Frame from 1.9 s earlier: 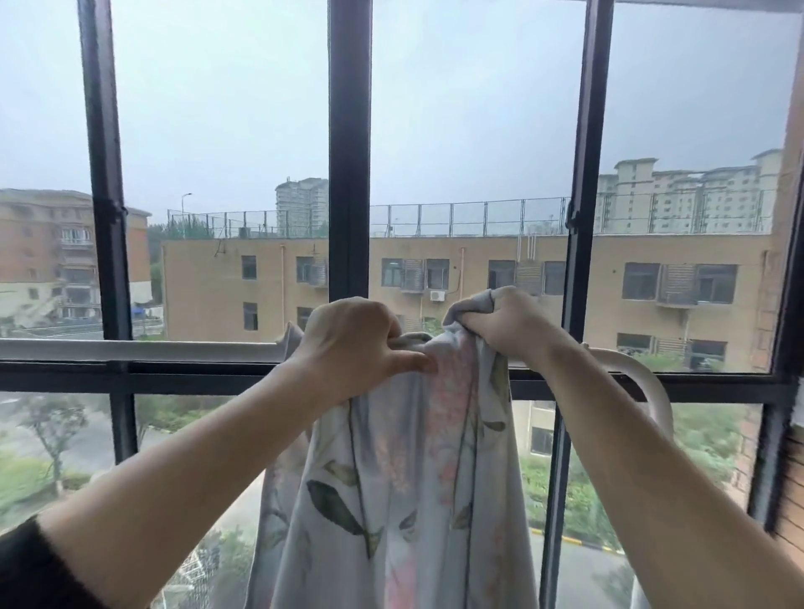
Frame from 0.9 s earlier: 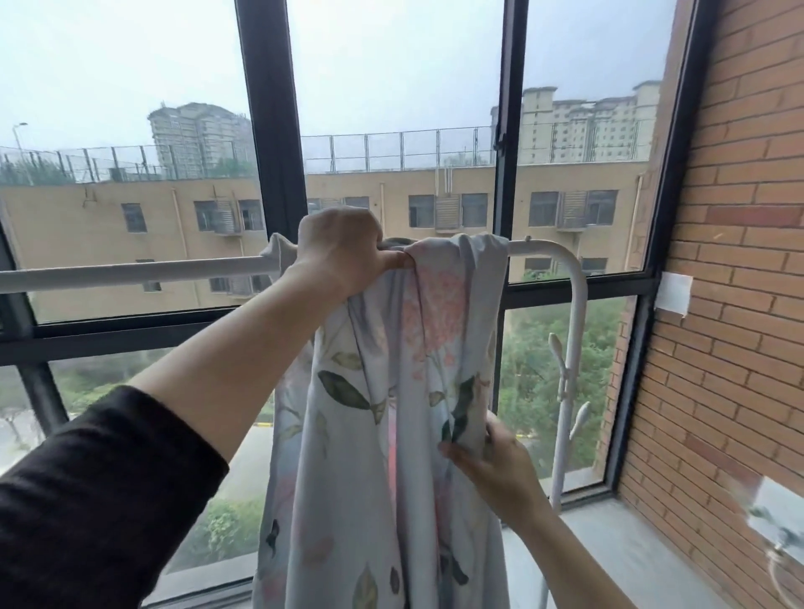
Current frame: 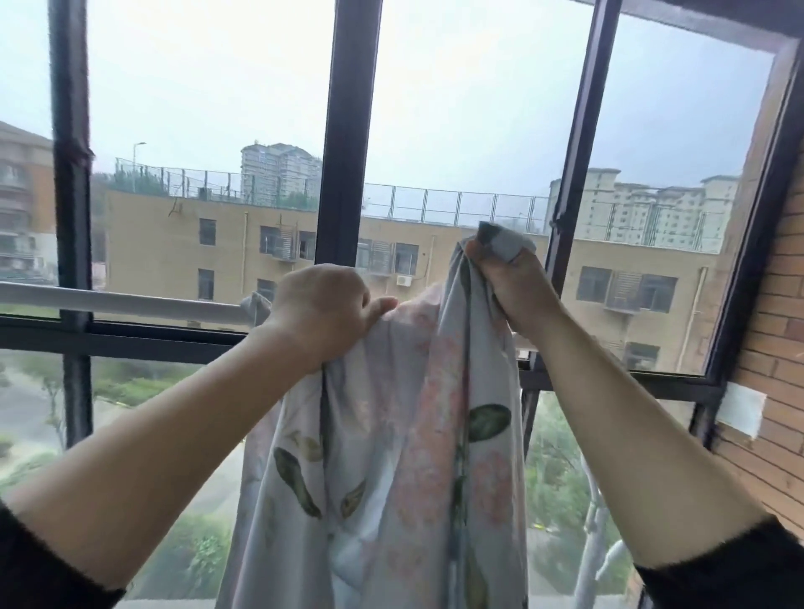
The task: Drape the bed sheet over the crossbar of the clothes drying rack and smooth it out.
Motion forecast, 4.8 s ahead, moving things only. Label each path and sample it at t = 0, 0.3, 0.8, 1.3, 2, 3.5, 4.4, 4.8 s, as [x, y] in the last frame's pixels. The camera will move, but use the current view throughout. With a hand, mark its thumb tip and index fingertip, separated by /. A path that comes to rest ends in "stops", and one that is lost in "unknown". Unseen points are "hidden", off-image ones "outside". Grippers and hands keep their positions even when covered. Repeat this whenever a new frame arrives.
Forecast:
floral bed sheet: [389, 446] [394, 445] [376, 458] [391, 458] [408, 450] [370, 454] [391, 479] [391, 488]
left hand: [403, 291]/[347, 321] [404, 296]/[360, 319] [323, 353]/[276, 318] [364, 428]/[322, 407] [387, 392]/[372, 383] [328, 239]/[306, 280] [333, 483]/[295, 469] [312, 517]/[311, 511]
right hand: [464, 245]/[461, 254] [475, 264]/[472, 270] [466, 274]/[453, 268] [462, 278]/[450, 270] [466, 278]/[461, 278] [412, 322]/[462, 343] [426, 325]/[465, 348] [426, 324]/[473, 342]

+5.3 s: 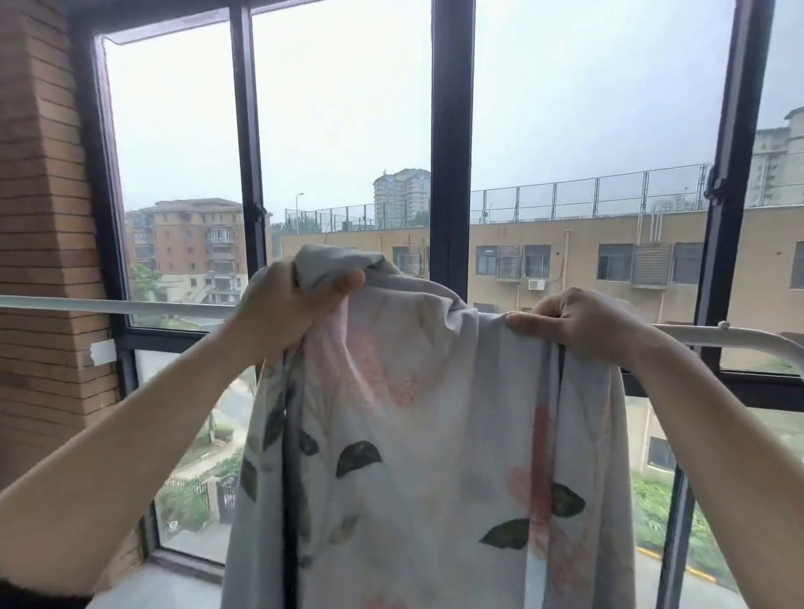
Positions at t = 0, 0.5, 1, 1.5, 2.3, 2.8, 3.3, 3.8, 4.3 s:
floral bed sheet: [433, 452] [475, 433] [459, 427] [454, 437] [472, 461] [417, 435] [449, 424] [448, 429] [449, 434]
left hand: [361, 271]/[332, 286] [441, 297]/[420, 319] [424, 284]/[411, 314] [336, 290]/[325, 304] [390, 463]/[377, 476] [322, 257]/[302, 288] [397, 269]/[384, 290] [381, 267]/[370, 299] [338, 290]/[335, 295]
right hand: [505, 316]/[555, 339] [570, 305]/[551, 310] [443, 316]/[445, 317] [444, 308]/[452, 322] [450, 309]/[466, 336] [473, 296]/[491, 323] [516, 294]/[506, 301] [397, 315]/[392, 287] [398, 313]/[391, 305]

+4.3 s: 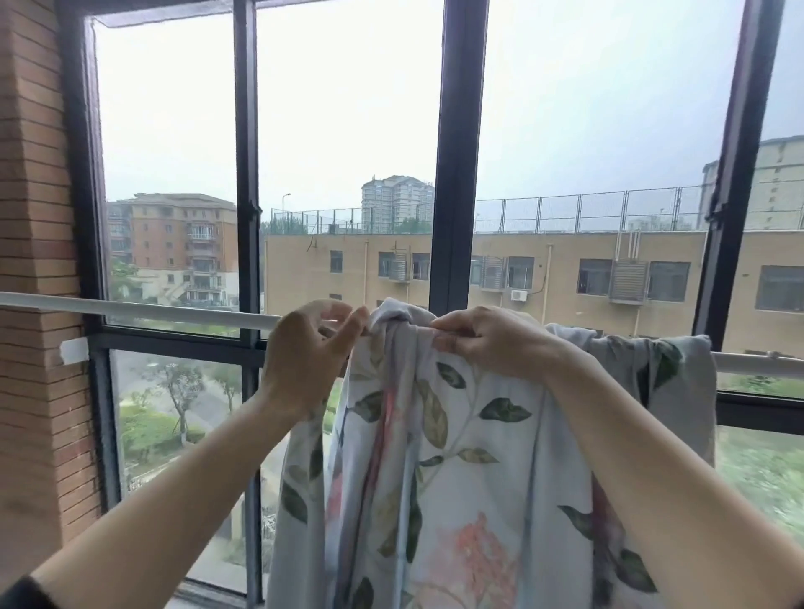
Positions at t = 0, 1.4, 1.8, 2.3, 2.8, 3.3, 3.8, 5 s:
floral bed sheet: [484, 467] [491, 500] [472, 501] [450, 477] [482, 453] [472, 447] [456, 449] [460, 485]
left hand: [365, 305]/[358, 309] [323, 492]/[330, 510] [325, 512]/[313, 506] [307, 305]/[313, 311] [399, 302]/[369, 310] [379, 284]/[363, 314] [339, 284]/[328, 299] [330, 497]/[324, 518]
right hand: [427, 331]/[416, 321] [431, 335]/[419, 323] [426, 337]/[415, 328] [439, 331]/[431, 335] [531, 322]/[520, 331] [392, 333]/[390, 312] [398, 326]/[384, 324] [396, 328]/[397, 338]

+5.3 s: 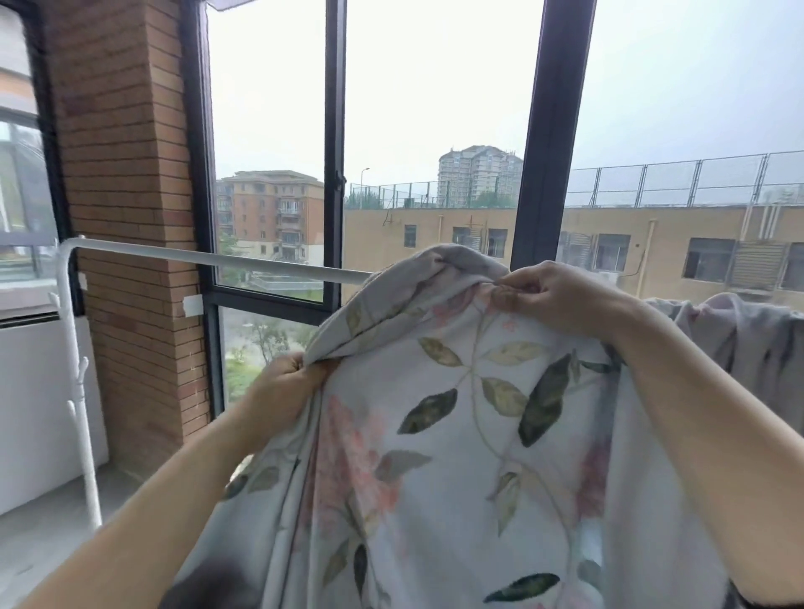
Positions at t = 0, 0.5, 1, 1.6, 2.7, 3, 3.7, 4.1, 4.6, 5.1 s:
floral bed sheet: [502, 439] [512, 402] [522, 415] [523, 424] [524, 436] [512, 433] [499, 398] [483, 402] [455, 408] [428, 405]
left hand: [340, 361]/[342, 387] [434, 223]/[405, 207] [426, 249]/[409, 272] [426, 243]/[407, 280] [408, 401]/[402, 401] [375, 393]/[376, 409] [379, 211]/[361, 226] [377, 240]/[353, 266] [367, 245]/[345, 276] [363, 250]/[355, 274]
right hand: [484, 287]/[482, 292] [561, 282]/[553, 284] [486, 276]/[493, 275] [440, 286]/[427, 276] [443, 287]/[428, 279] [440, 288]/[426, 278] [503, 272]/[486, 276] [486, 272]/[490, 288] [418, 280]/[424, 257] [367, 271]/[363, 260]

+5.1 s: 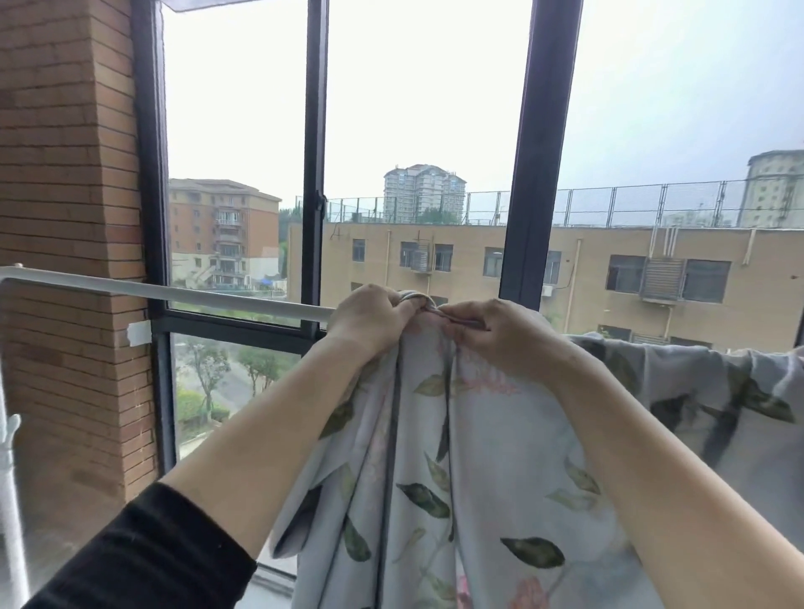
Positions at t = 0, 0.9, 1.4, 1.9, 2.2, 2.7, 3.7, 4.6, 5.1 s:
floral bed sheet: [521, 467] [512, 458] [462, 449] [460, 456] [473, 460] [466, 466] [480, 458] [431, 426] [444, 424]
left hand: [424, 293]/[409, 318] [399, 435]/[381, 435] [309, 389]/[297, 423] [284, 363]/[283, 390] [373, 428]/[353, 400] [315, 387]/[312, 415] [370, 383]/[359, 385] [315, 192]/[301, 214] [378, 272]/[355, 287]
right hand: [441, 319]/[428, 304] [449, 319]/[434, 303] [443, 322]/[430, 302] [442, 324]/[426, 302] [440, 326]/[424, 305] [441, 322]/[424, 304] [445, 322]/[426, 303] [451, 328]/[443, 310] [448, 318]/[447, 322]

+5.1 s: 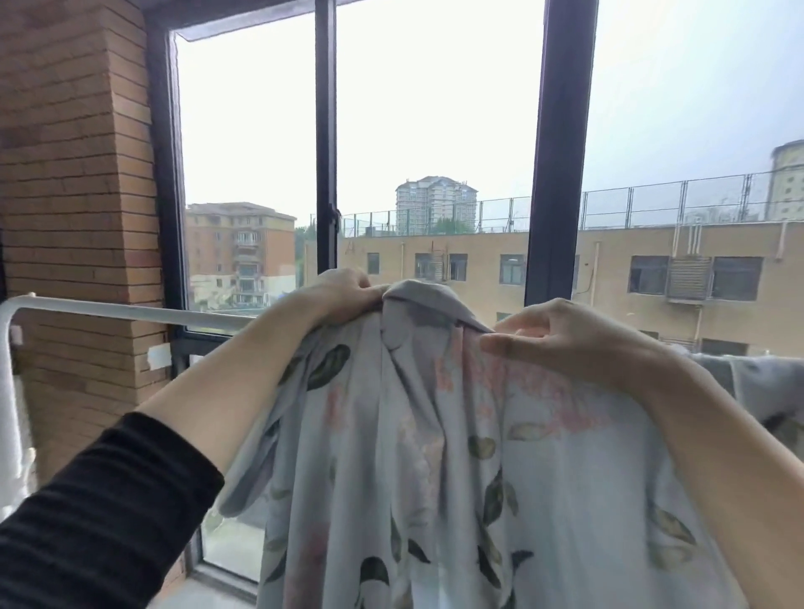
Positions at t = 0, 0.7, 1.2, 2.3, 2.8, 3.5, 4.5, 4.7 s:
floral bed sheet: [484, 458] [460, 428] [458, 457] [470, 463] [476, 467] [450, 448] [425, 443] [426, 446]
left hand: [398, 285]/[373, 303] [407, 288]/[375, 318] [396, 317]/[379, 323] [317, 445]/[293, 407] [341, 467]/[345, 460] [353, 293]/[316, 299] [337, 295]/[301, 298] [317, 302]/[302, 295]
right hand: [487, 336]/[481, 339] [543, 268]/[529, 277] [420, 322]/[428, 327] [420, 346]/[438, 356] [421, 345]/[444, 355] [448, 313]/[479, 338] [345, 331]/[338, 309] [357, 333]/[349, 331]

